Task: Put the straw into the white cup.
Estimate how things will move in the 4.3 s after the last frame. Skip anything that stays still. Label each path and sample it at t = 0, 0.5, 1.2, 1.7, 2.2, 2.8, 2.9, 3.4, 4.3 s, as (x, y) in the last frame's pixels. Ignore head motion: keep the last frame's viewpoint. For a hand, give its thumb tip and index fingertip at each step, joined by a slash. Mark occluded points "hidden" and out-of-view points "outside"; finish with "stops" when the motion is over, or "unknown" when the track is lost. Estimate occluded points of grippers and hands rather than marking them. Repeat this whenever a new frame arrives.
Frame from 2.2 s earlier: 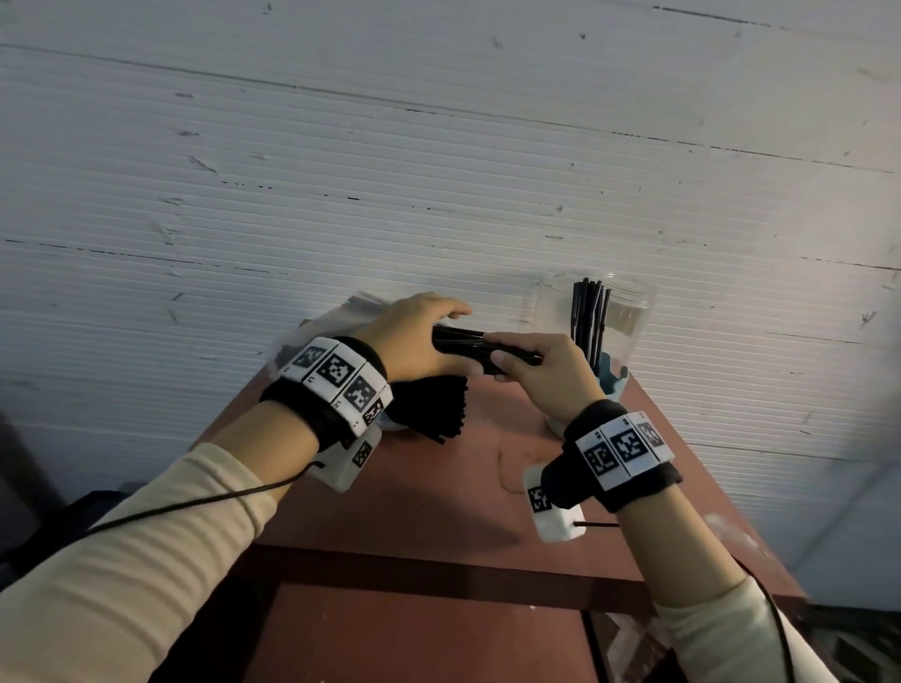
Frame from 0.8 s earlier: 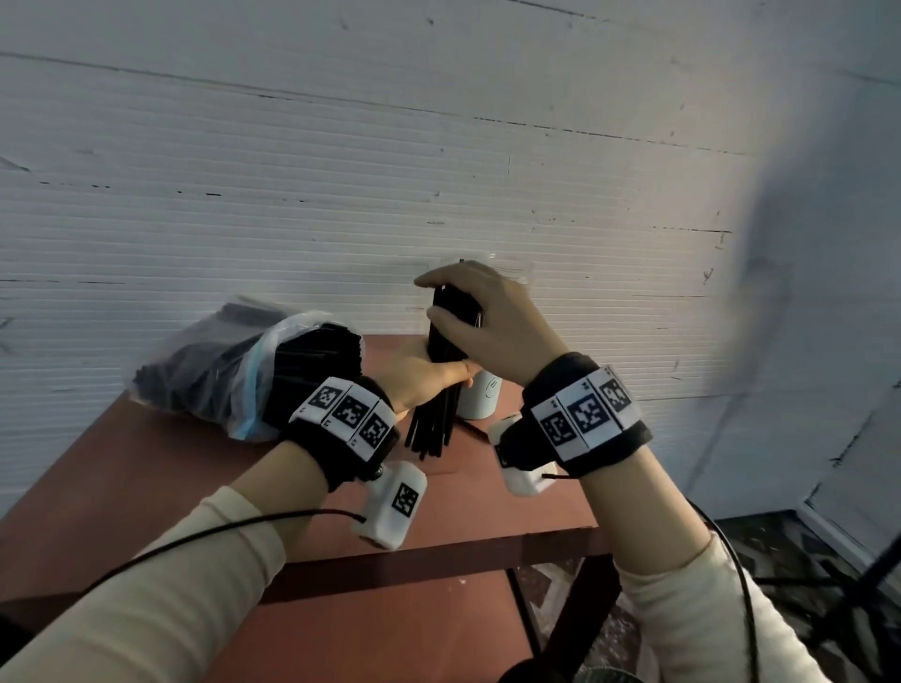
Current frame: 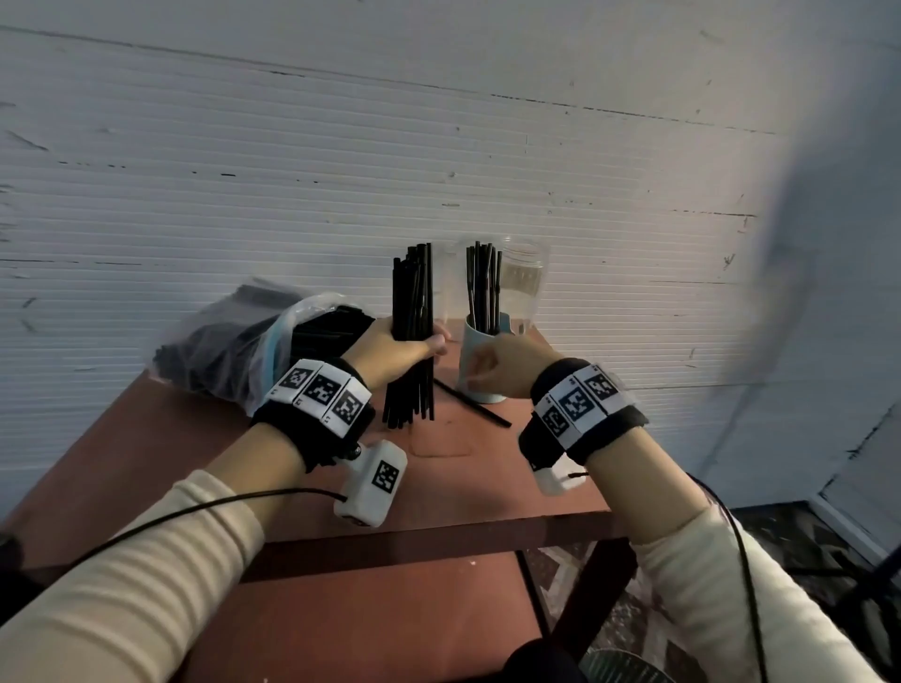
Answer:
bundle of black straws: (411, 335) (403, 333) (430, 340) (418, 320) (436, 312) (441, 348) (444, 349) (461, 358) (516, 273)
single black straw: (473, 404) (473, 404) (477, 423) (467, 338) (471, 325) hidden hidden hidden hidden
left hand: (443, 340)/(449, 340) (430, 340)/(441, 340) (457, 353)/(469, 351) (444, 327)/(453, 321) (466, 322)/(475, 324) (480, 374)/(473, 367) (492, 371)/(481, 374) (501, 377)/(484, 390) (501, 360)/(486, 317)
right hand: (467, 384)/(476, 378) (475, 412)/(481, 396) (493, 425)/(479, 402) (476, 311)/(462, 312) (470, 249)/(452, 241) (423, 287)/(416, 257) (426, 290)/(422, 261) (432, 343)/(436, 323) (496, 249)/(521, 254)

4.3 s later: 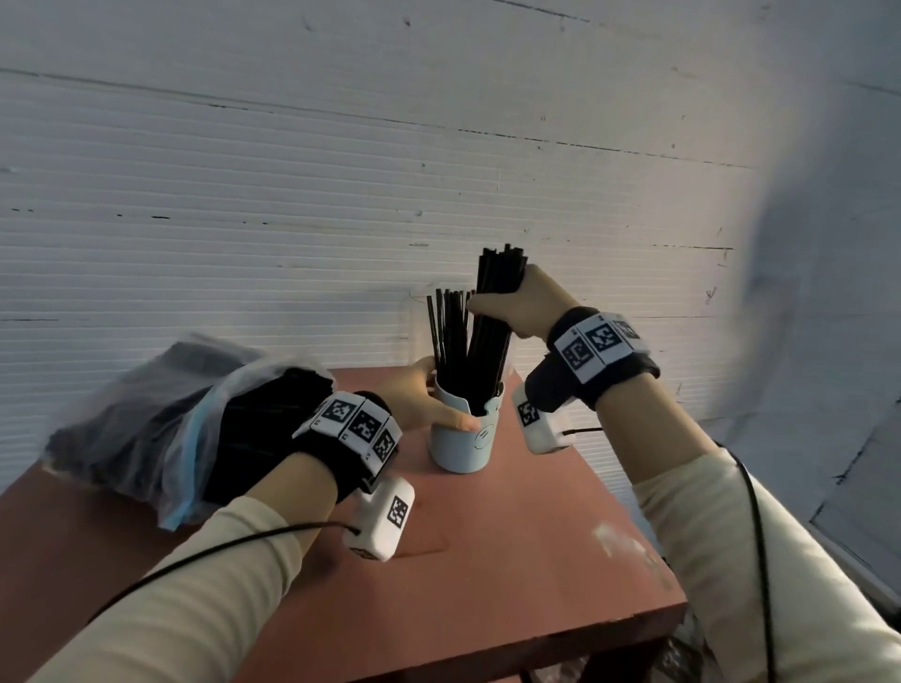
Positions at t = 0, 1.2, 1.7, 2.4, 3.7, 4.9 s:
bundle of black straws: hidden hidden (234, 435) (260, 398) (278, 394) (437, 372)
left hand: (478, 426)/(460, 372) (320, 370)/(324, 355) (185, 390)/(206, 382) (188, 380)/(205, 364) (222, 383)/(233, 360) (493, 373)/(468, 400)
right hand: (467, 299)/(496, 306) (357, 315)/(351, 308) (210, 456)/(199, 417) (261, 416)/(239, 400) (303, 386)/(288, 376) (433, 289)/(436, 221)

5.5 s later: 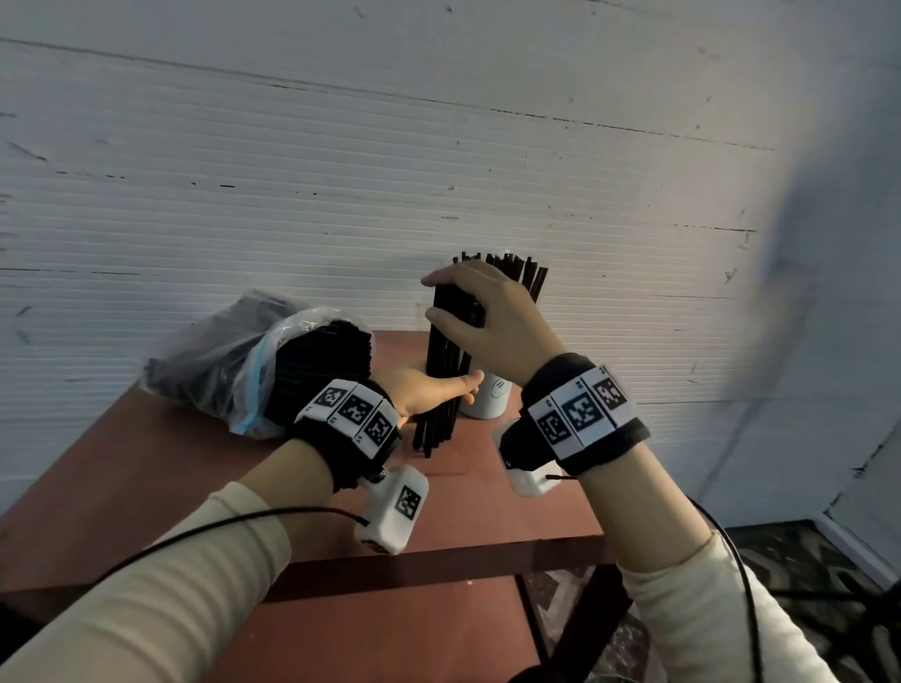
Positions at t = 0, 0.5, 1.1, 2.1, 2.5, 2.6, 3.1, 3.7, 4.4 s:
bundle of black straws: (445, 369) (473, 375) (555, 251) hidden hidden hidden hidden hidden hidden
bundle of black straws: hidden hidden hidden hidden hidden hidden hidden (277, 359) (284, 341)
left hand: (484, 372)/(478, 401) (514, 400)/(491, 414) (535, 348)/(446, 262) (521, 371)/(491, 321) (522, 372)/(484, 332) (528, 374)/(472, 324) (314, 333)/(313, 318) (256, 322)/(278, 312) (254, 317)/(264, 302)
right hand: (431, 307)/(424, 281) (442, 357)/(452, 337) (549, 218)/(552, 224) (487, 258)/(518, 202) (492, 265)/(484, 244) (494, 261)/(488, 236) (343, 344)/(347, 326) (259, 365)/(254, 348) (282, 355)/(262, 339)

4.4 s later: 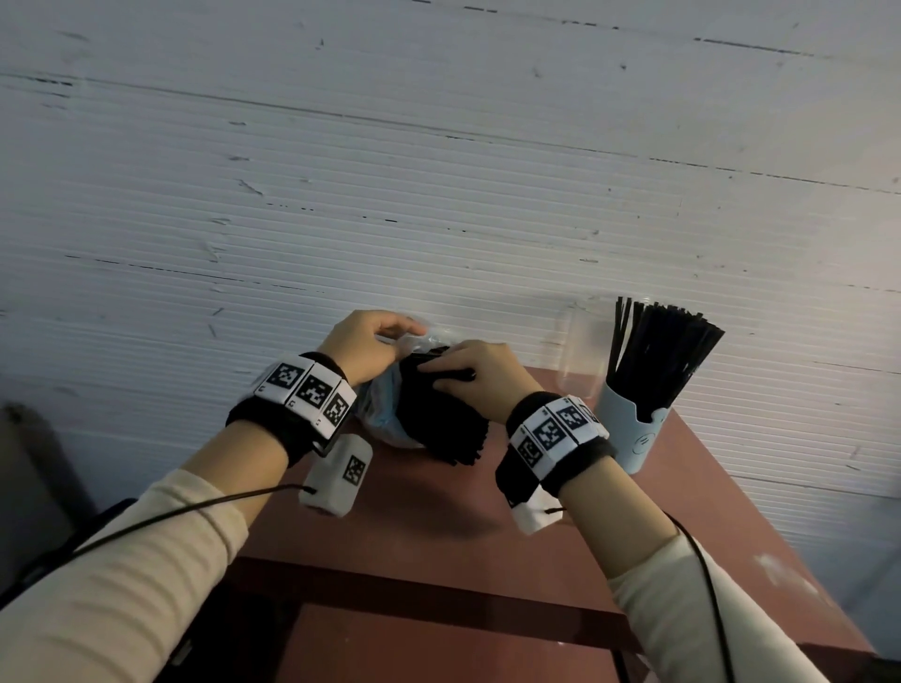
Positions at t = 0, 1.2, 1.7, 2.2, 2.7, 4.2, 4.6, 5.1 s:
bundle of black straws: (441, 368) (600, 337) (592, 416) (627, 414) (677, 399) hidden hidden hidden
left hand: (416, 342)/(427, 329) (645, 357)/(611, 371) (633, 449)/(626, 436) (667, 448)/(653, 465) (712, 449)/(695, 397) (659, 428)/(627, 368) (671, 429)/(631, 374) (672, 428)/(633, 375)
right hand: (439, 380)/(422, 363) (650, 298)/(676, 206) (591, 366)/(586, 314) (633, 389)/(683, 299) (649, 372)/(662, 375) (664, 316)/(658, 282) (677, 294)/(675, 272) (660, 288)/(671, 322)

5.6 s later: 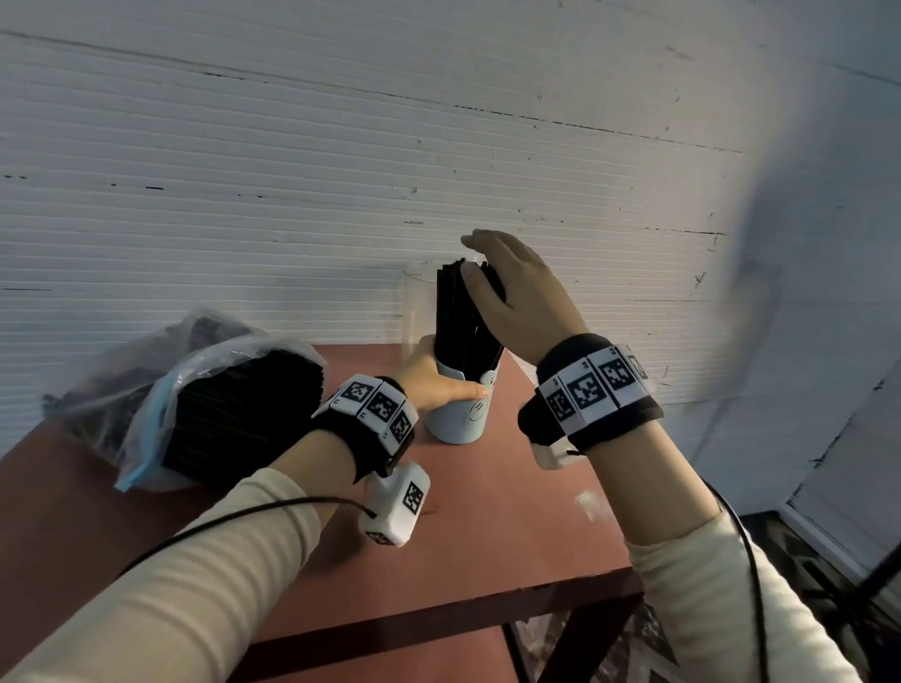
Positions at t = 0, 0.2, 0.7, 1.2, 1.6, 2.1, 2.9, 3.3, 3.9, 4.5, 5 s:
white cup: (459, 404) (442, 414) stops
bundle of black straws: hidden hidden hidden (194, 407) (199, 397) (215, 380) (256, 376) (298, 360) (375, 404) (389, 398) (441, 373)
left hand: (491, 394)/(446, 344) (429, 374)/(410, 319) (213, 380)/(227, 363) (164, 363)/(190, 341) (164, 355)/(184, 332) (177, 357)/(200, 332) (245, 407)/(266, 361) (305, 362)/(290, 375) (434, 388)/(419, 376) (440, 405)/(431, 438) (477, 402)/(465, 404)
right hand: (470, 259)/(464, 232) (458, 275)/(443, 261) (238, 397)/(234, 392) (189, 417)/(171, 386) (203, 402)/(167, 389) (216, 397)/(184, 378) (268, 391)/(245, 376) (300, 363)/(285, 343) (348, 307)/(327, 303) (366, 341)/(359, 286) (409, 360)/(438, 358)

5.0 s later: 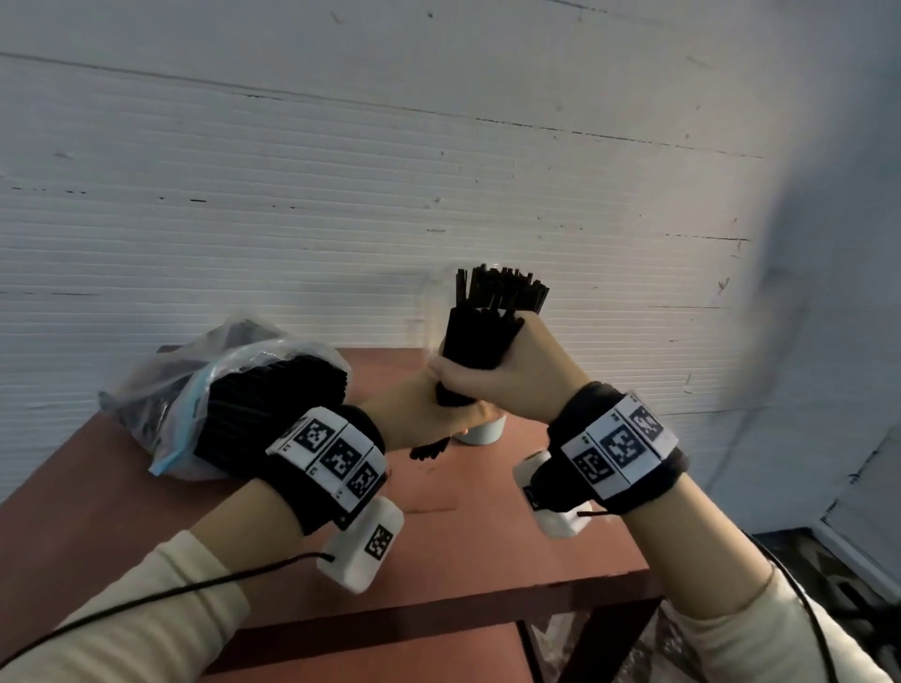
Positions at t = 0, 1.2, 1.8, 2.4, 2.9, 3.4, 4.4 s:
white cup: (481, 424) (480, 403) (481, 402) (480, 402) (459, 410) (449, 407) (407, 421)
bundle of black straws: (462, 373) (508, 291) hidden hidden hidden hidden hidden
left hand: (496, 402)/(485, 404) (504, 395)/(486, 339) (506, 395)/(485, 340) (510, 394)/(480, 344) (465, 396)/(449, 358) (461, 392)/(445, 353) (194, 370)/(219, 365)
right hand: (432, 360)/(459, 359) (481, 276)/(509, 281) (497, 279)/(495, 243) (491, 264)/(477, 253) (482, 266)/(473, 232) (450, 286)/(444, 259) (221, 416)/(218, 403)

